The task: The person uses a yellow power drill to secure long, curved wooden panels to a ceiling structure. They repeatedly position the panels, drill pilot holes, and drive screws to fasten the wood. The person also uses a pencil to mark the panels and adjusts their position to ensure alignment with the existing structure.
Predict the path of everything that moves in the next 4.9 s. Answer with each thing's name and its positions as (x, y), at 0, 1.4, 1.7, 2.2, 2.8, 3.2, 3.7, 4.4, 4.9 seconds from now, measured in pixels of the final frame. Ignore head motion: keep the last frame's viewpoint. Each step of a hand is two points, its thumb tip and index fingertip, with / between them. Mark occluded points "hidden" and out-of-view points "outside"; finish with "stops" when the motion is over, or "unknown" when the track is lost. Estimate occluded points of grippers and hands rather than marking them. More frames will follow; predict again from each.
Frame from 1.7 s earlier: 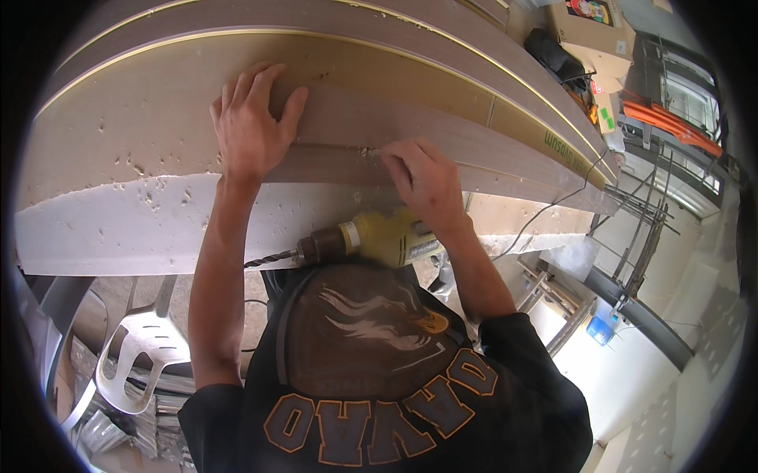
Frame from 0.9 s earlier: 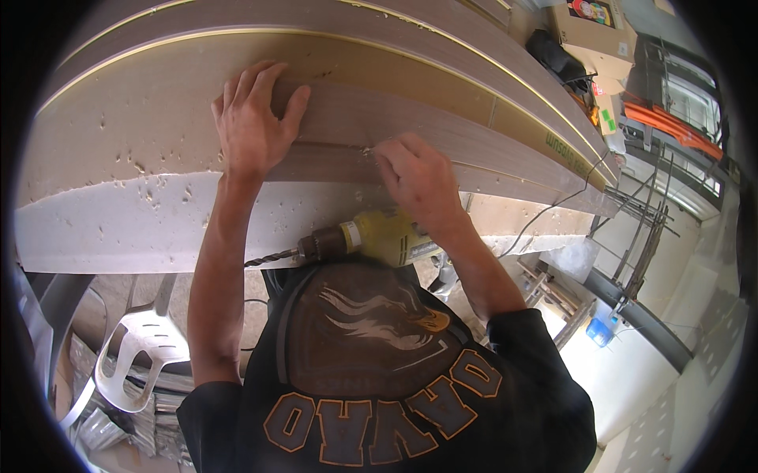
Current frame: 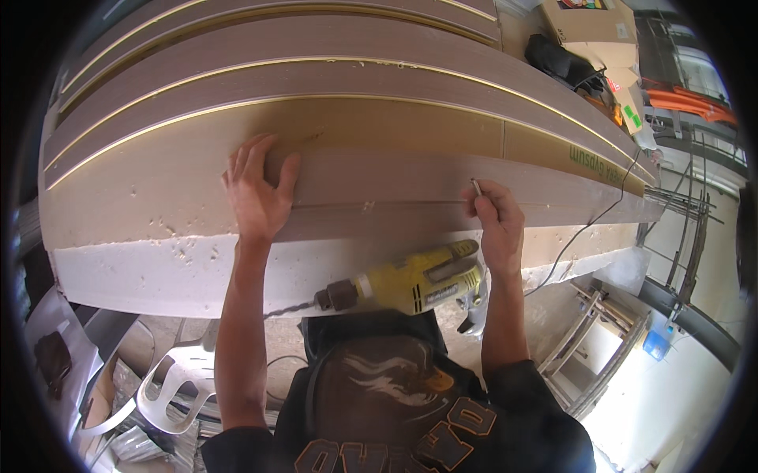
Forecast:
long grooved wooden panel: (444, 187) (476, 186) stops
small thin metal tool: (477, 188) (381, 213) (382, 211) (385, 207) (381, 207) (389, 206) (397, 205) (383, 207) (390, 207)
left hand: (293, 154)/(274, 135) (302, 226)/(312, 201) (169, 205)/(164, 193) (174, 208)/(169, 197) stops
right hand: (475, 199)/(475, 183) (387, 219)/(391, 210) (380, 213)/(384, 207) (387, 211)/(390, 209) (382, 213)/(385, 208) (377, 215)/(384, 217) (396, 210)/(400, 206) (383, 211)/(388, 210) (370, 215)/(377, 220)

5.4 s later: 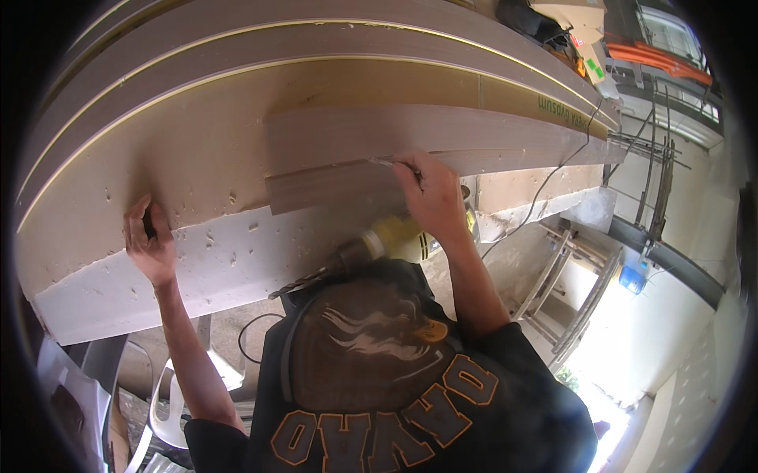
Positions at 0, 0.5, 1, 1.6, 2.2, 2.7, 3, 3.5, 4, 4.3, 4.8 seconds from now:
small thin metal tool: (393, 163) (388, 162) (401, 188) (394, 175) (386, 163) (377, 162) (377, 172) (377, 187) (379, 186) (376, 167) (391, 177)
right hand: (401, 165)/(402, 162) (401, 163)/(398, 152) (394, 190)/(378, 163) (386, 196)/(375, 165) (393, 167)/(393, 158) (392, 172)/(389, 164) (388, 178)/(382, 170) (386, 191)/(380, 168) (385, 192)/(383, 176) (381, 175)/(387, 169) (373, 169)/(379, 168)

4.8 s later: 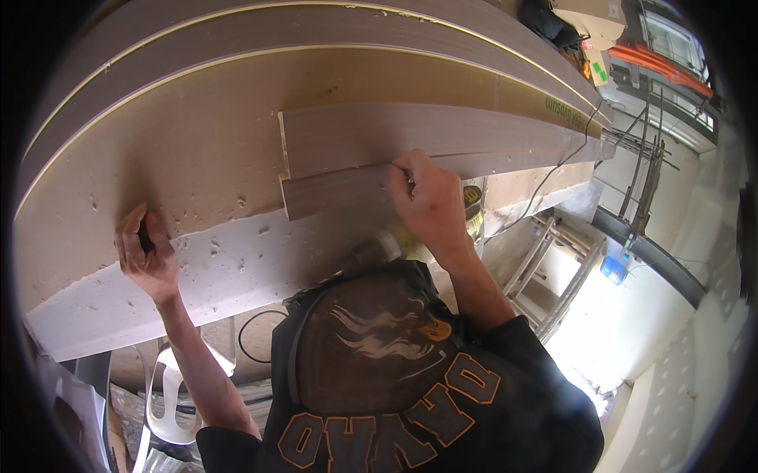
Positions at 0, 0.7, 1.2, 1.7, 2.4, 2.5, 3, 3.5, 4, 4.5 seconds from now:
long grooved wooden panel: (468, 137) (468, 137) (471, 125) (456, 112) (460, 103) (460, 103) (460, 103) (460, 103) (479, 111) (485, 119)
small thin metal tool: (414, 179) (433, 195) (496, 183) (476, 186) (396, 154) (396, 156) (395, 156) (426, 181) hidden hidden
left hand: (147, 212)/(143, 205) (142, 208)/(139, 200) (350, 183)/(361, 162) (319, 183)/(325, 167) (160, 227)/(145, 218) (160, 226)/(145, 217) (160, 226)/(143, 217) (156, 239)/(142, 231) (396, 242)/(403, 193) (414, 188)/(436, 130)
right hand: (396, 170)/(402, 168) (444, 195)/(441, 182) (499, 185)/(498, 176) (471, 189)/(465, 173) (408, 153)/(408, 148) (405, 155)/(407, 149) (403, 156)/(404, 151) (454, 176)/(455, 166) (497, 182)/(509, 175) (512, 174)/(514, 167)

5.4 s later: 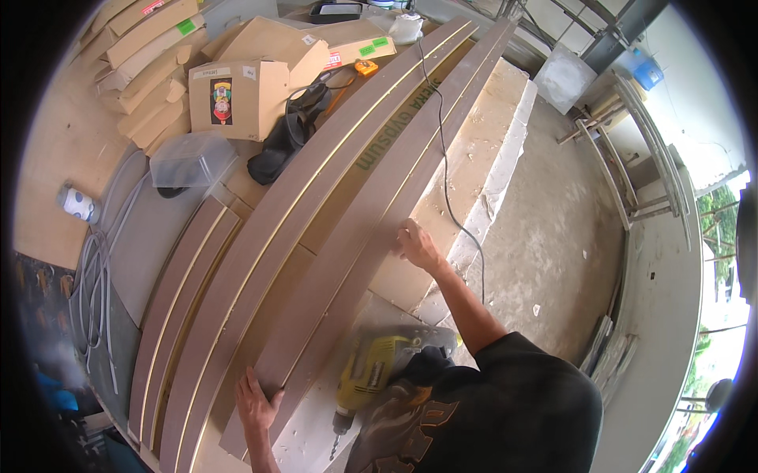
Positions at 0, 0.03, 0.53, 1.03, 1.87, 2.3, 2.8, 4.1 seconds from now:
long grooved wooden panel: (385, 207) (385, 206) (356, 210) (318, 222) (474, 59) stops
short grooved wooden panel: (172, 302) (172, 302) (172, 302) (172, 302) (171, 307) (180, 309) (169, 303) (252, 227)
left hand: (279, 393)/(244, 367) (276, 400)/(242, 375) (222, 454)/(201, 441) (216, 458)/(196, 445) (186, 309)/(158, 275) (180, 314)/(154, 289) (167, 319)/(143, 281) (305, 375)/(223, 223)
right hand: (396, 234)/(395, 227) (396, 233)/(395, 228) (391, 200)/(390, 200) (367, 210)/(364, 207) (405, 250)/(404, 244) (415, 250)/(411, 247) (411, 245)/(408, 243) (521, 152)/(475, 141)

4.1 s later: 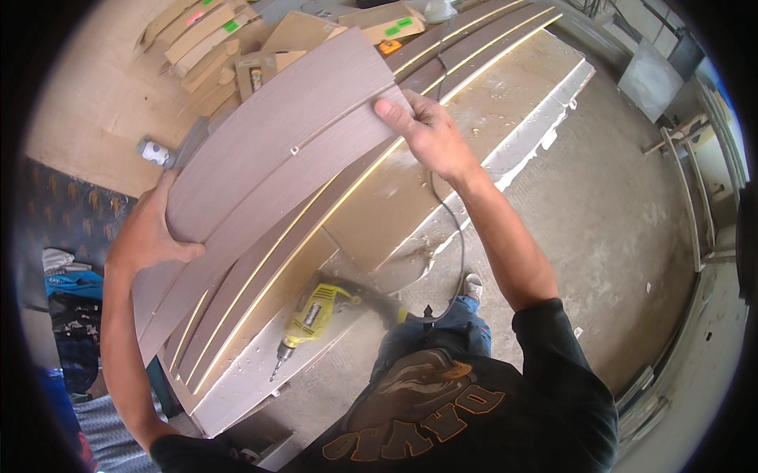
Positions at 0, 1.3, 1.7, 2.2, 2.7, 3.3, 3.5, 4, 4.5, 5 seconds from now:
short grooved wooden panel: (249, 177) (444, 88) (496, 87) (522, 106) (511, 85) (523, 89) (526, 98) (524, 99) (530, 101) (528, 109)
left hand: (192, 251)/(178, 168) (520, 55)/(495, 29) (552, 55)/(527, 33) (561, 69)/(539, 52) (530, 68)/(506, 50) (541, 68)/(515, 51) (546, 69)/(521, 54) stops
right hand: (377, 101)/(377, 101) (575, 49)/(579, 60) (586, 47)/(590, 58) (593, 56)/(593, 66) (563, 48)/(568, 52) (566, 55)/(561, 53) (569, 53)/(564, 52) (567, 50)/(563, 49) (561, 49)/(558, 43) (559, 48)/(556, 44)

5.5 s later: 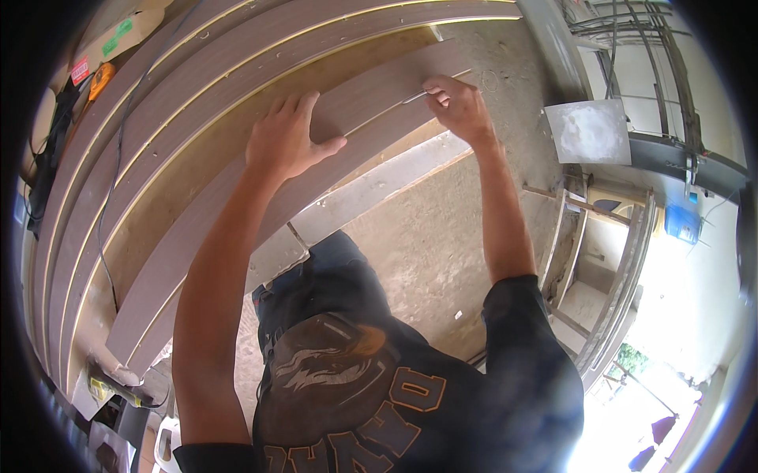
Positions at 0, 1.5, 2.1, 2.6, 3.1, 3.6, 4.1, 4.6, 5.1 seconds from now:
short grooved wooden panel: (278, 199) (242, 226) stops
small thin metal tool: (418, 97) (440, 108) (287, 216) (254, 226) (245, 225) (242, 227) (243, 226) stops
left hand: (336, 139)/(312, 95) (153, 237)/(138, 225) (156, 235)/(144, 223) (162, 236)/(148, 225) (162, 235)/(145, 222) (162, 236)/(146, 223) (162, 235)/(146, 220) (162, 235)/(147, 223) (164, 235)/(152, 225)
right hand: (427, 100)/(427, 88) (452, 105)/(449, 100) (267, 217)/(270, 209) (254, 227)/(252, 221) (249, 228)/(243, 222) (247, 228)/(243, 221) (249, 226)/(245, 219) stops

